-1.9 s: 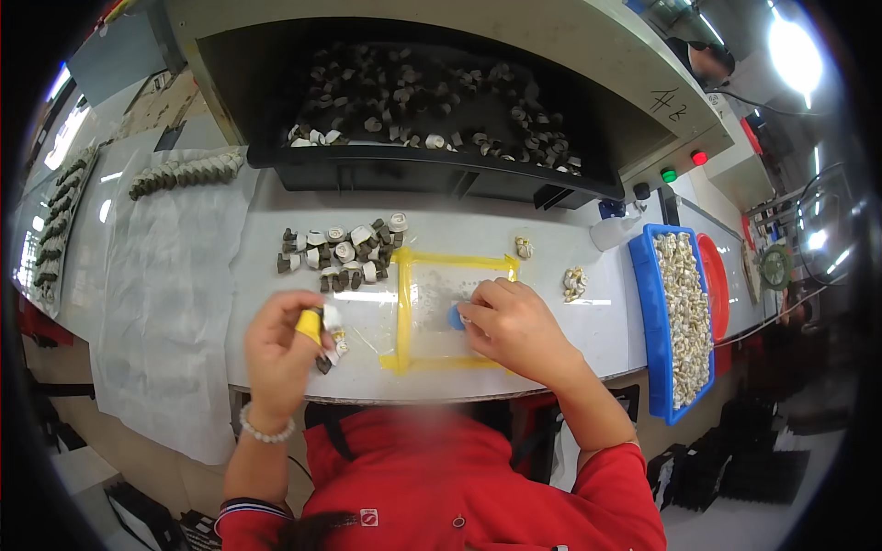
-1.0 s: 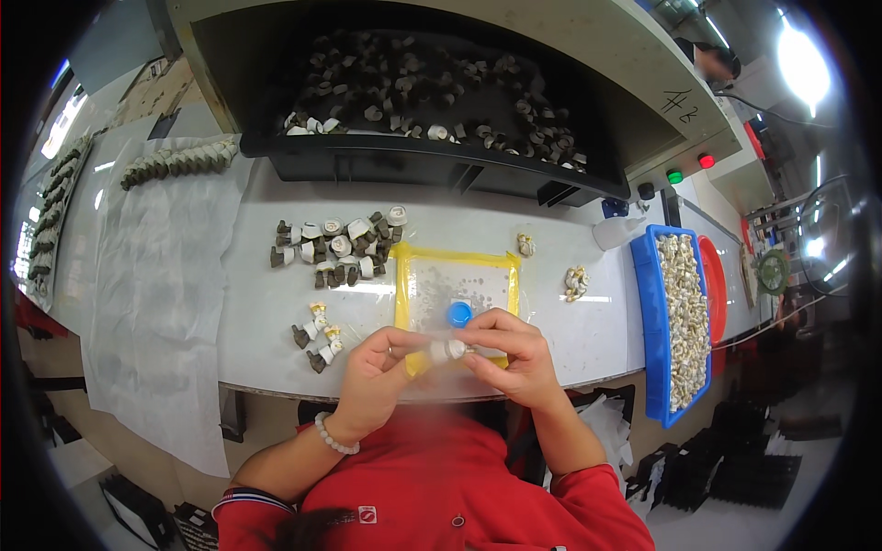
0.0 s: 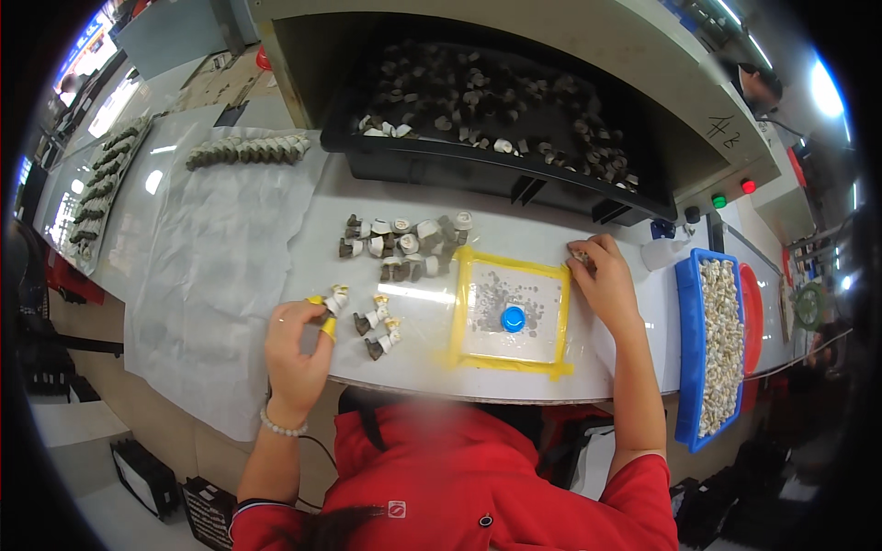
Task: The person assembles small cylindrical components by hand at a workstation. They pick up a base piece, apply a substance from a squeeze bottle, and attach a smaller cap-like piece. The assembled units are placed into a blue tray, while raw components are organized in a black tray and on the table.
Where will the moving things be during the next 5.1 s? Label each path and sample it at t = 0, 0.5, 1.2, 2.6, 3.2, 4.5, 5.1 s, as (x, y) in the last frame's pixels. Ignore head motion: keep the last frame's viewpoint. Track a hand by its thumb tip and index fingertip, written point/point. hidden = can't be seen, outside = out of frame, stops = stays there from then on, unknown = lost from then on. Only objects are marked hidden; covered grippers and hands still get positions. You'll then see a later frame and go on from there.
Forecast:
white and olive figurine base: (329, 306) (336, 308) (347, 311) (347, 311) (347, 311) (343, 301) hidden
white and gold figurine top: (339, 293) (344, 292) (352, 288) (352, 288) (352, 288) (355, 285) hidden
white and olive figurine base: (350, 248) (356, 250) (487, 358) (496, 351) (496, 364) hidden hidden
white and gold figurine top: (579, 255) (541, 320) (555, 331) (528, 330) (512, 361) hidden hidden
left hand: (321, 330)/(318, 310) (347, 269)/(350, 243) (478, 365)/(484, 348) (486, 356)/(486, 338) (484, 369)/(492, 353) (347, 322)/(346, 292) (344, 336)/(356, 301)
right hand: (576, 266)/(576, 243) (549, 336)/(547, 326) (560, 345)/(551, 327) (525, 345)/(522, 317) (514, 374)/(507, 351) (397, 361)/(382, 320) (397, 356)/(390, 339)

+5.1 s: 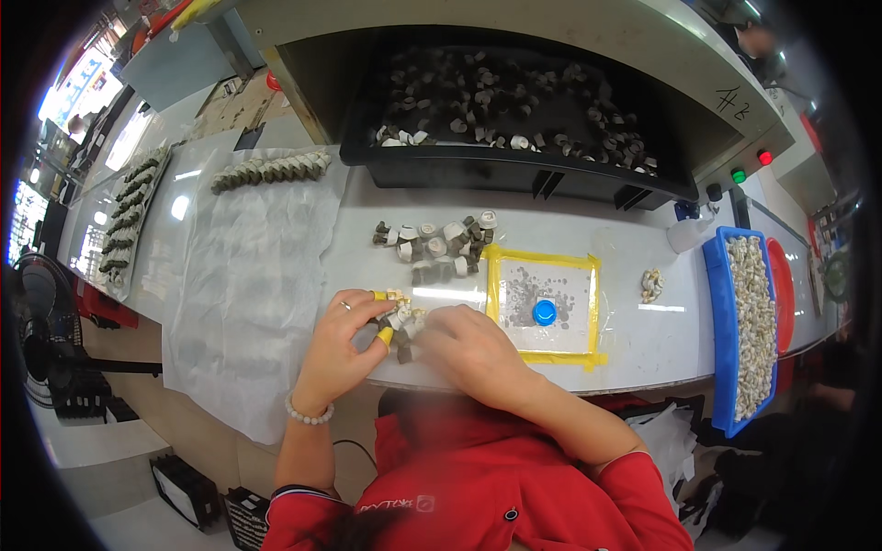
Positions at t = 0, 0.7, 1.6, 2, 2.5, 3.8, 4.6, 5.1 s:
bunch of assembled figurines: (400, 324) (403, 325) (413, 334) (187, 213) (243, 197) (286, 196) stops
left hand: (379, 341)/(389, 306) (402, 361)/(401, 309) (414, 362)/(407, 310) (200, 219)/(183, 207) (254, 210)/(236, 187) (347, 274)/(314, 216) (453, 346)/(436, 298) (460, 350)/(441, 300)
right hand: (432, 357)/(424, 341) (431, 356)/(433, 346) (605, 358)/(605, 350) (612, 347)/(612, 340) (614, 350)/(615, 342) (685, 337)/(714, 321) (671, 293)/(730, 285) (672, 288)/(724, 280)

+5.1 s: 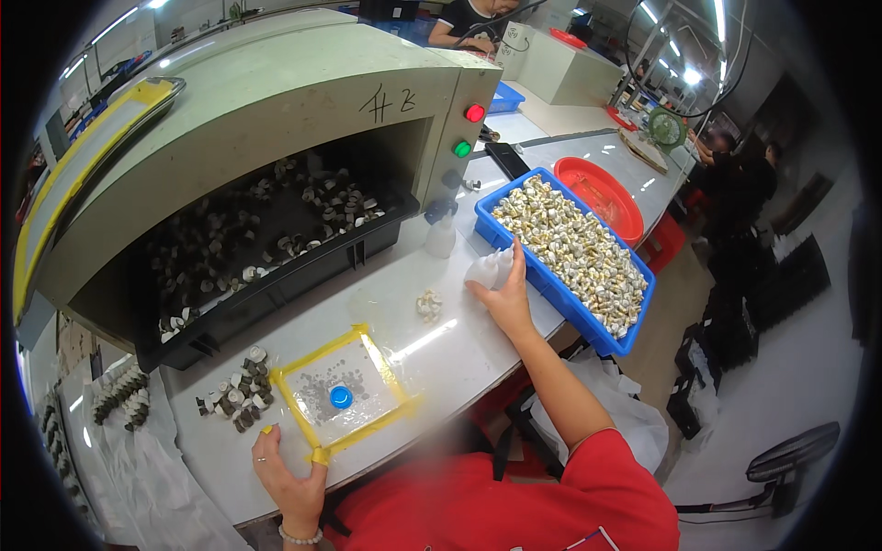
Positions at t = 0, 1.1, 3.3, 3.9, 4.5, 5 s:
pair of translucent squeeze bottles: (492, 269) (427, 367) (121, 321) (120, 320) (127, 312) (81, 334)
left hand: (318, 456)/(273, 430) (434, 400)/(394, 342) (125, 357)/(117, 331) (122, 346)/(117, 329) (117, 322)/(109, 308) (62, 408)/(65, 369)
right hand: (467, 285)/(517, 240) (411, 391)/(409, 344) (471, 359)/(463, 330) (473, 359)/(464, 332) (473, 364)/(464, 338) (466, 364)/(460, 333)

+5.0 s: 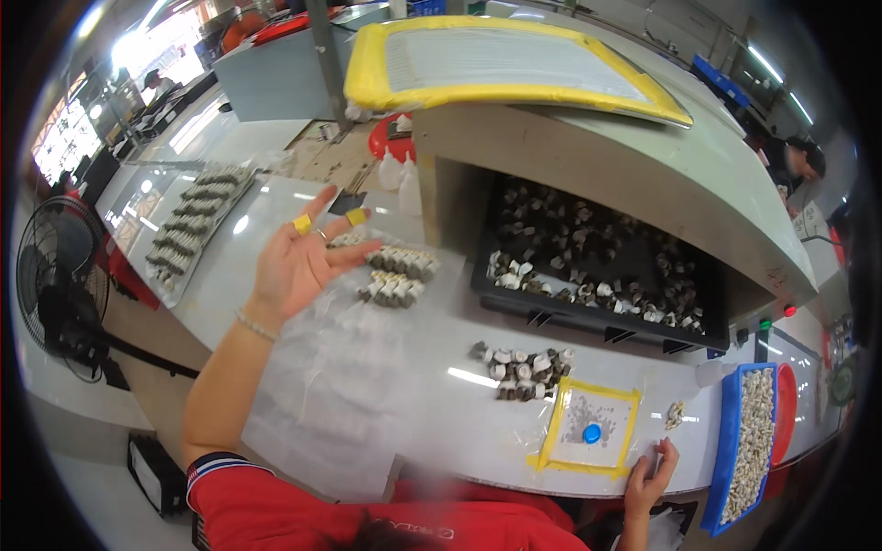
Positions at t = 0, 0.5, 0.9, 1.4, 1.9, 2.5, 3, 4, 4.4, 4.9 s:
white and olive figurine base: hidden hidden hidden hidden (481, 388) (499, 419) (568, 449) (573, 446) (575, 449) (576, 452)
white and gold figurine top: hidden hidden hidden (677, 418) (651, 417) (634, 431) (630, 441) (598, 431) (601, 441) (591, 452)
left hand: (303, 216)/(335, 185) (451, 453)/(443, 374) (490, 451)/(504, 419) (483, 409)/(487, 382) (476, 396)/(478, 365) (494, 427)/(492, 397) (558, 462)/(561, 438) (561, 455)/(561, 435) (562, 457)/(565, 438) (562, 461)/(568, 445)
right hand: (645, 464)/(665, 441) (649, 466)/(669, 449) (679, 432)/(683, 423) (667, 425)/(678, 415) (649, 427)/(654, 414) (628, 443)/(635, 427) (626, 448)/(632, 435) (599, 439)/(598, 423) (599, 449)/(597, 432) (590, 460)/(590, 443)

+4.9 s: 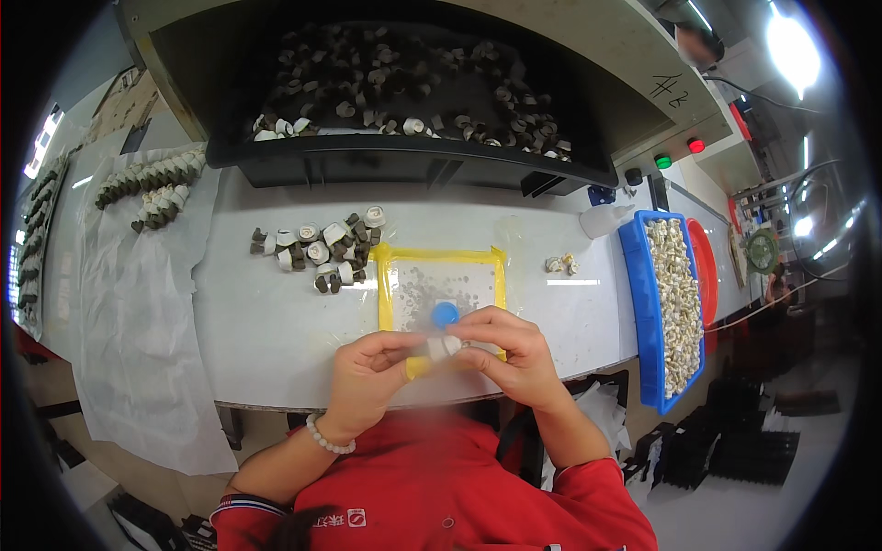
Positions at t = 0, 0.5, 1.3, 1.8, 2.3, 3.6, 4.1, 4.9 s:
white and olive figurine base: (434, 349) (433, 368) (274, 354) stops
white and gold figurine top: (453, 344) (433, 360) (269, 318) stops
white and olive figurine base: (327, 280) (327, 280) (314, 272) (394, 348) (410, 348) (426, 349) (421, 354) (254, 338)
white and gold figurine top: (554, 264) (554, 264) (520, 324) (500, 317) (458, 315) (447, 343) (438, 351) (334, 341)
white and gold figurine top: (569, 263) (569, 263) (569, 263) (569, 263) (569, 263) (569, 263) (569, 263) (508, 304)
left hand: (420, 363)/(423, 339) (403, 378)/(401, 356) (336, 304)/(330, 273) (378, 347)/(390, 329) (390, 346)/(397, 329) (412, 361)/(410, 339) (411, 361)/(413, 344) (347, 318)/(343, 280)
right hand: (460, 355)/(451, 332) (498, 329)/(491, 312) (523, 333)/(521, 318) (504, 326)/(499, 307) (466, 323)/(459, 307) (452, 353)/(443, 330) (454, 360)/(441, 342) (512, 311)/(510, 293)

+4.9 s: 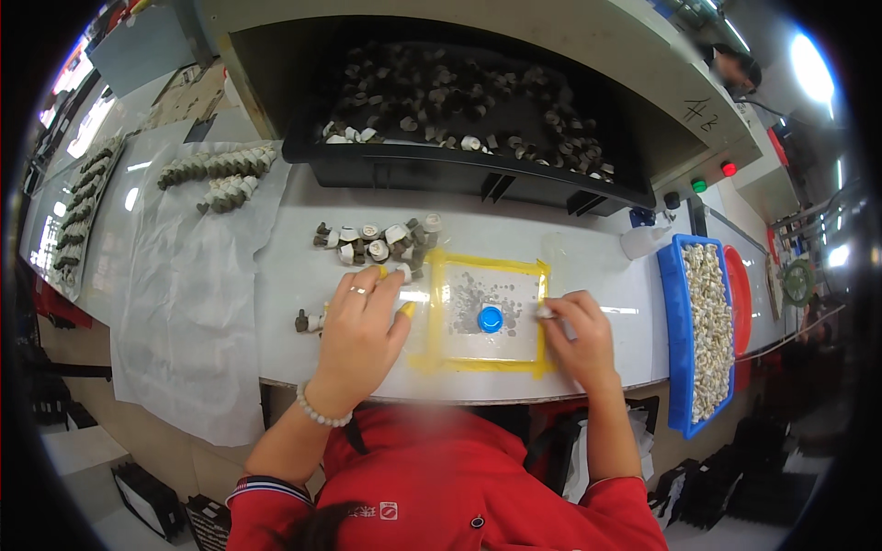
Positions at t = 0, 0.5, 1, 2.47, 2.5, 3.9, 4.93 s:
white and gold figurine top: (385, 333) (327, 319) (327, 319) (327, 319) (327, 319) hidden hidden
white and olive figurine base: (400, 273) (419, 309) (440, 353) (461, 353) (461, 353) (315, 304) (327, 309)
white and gold figurine top: (547, 311) (527, 327) (499, 319) (484, 349) (482, 351) (316, 283) (341, 300)
left hand: (397, 314)/(398, 277) (414, 335)/(411, 315) (441, 369)/(446, 336) (450, 369)/(452, 344) (451, 370)/(453, 344) (297, 337)/(304, 306) (335, 344)/(328, 325)
right hand: (551, 323)/(550, 306) (530, 340)/(530, 320) (508, 330)/(502, 313) (487, 361)/(480, 337) (485, 363)/(478, 338) (539, 360)/(537, 341) unknown

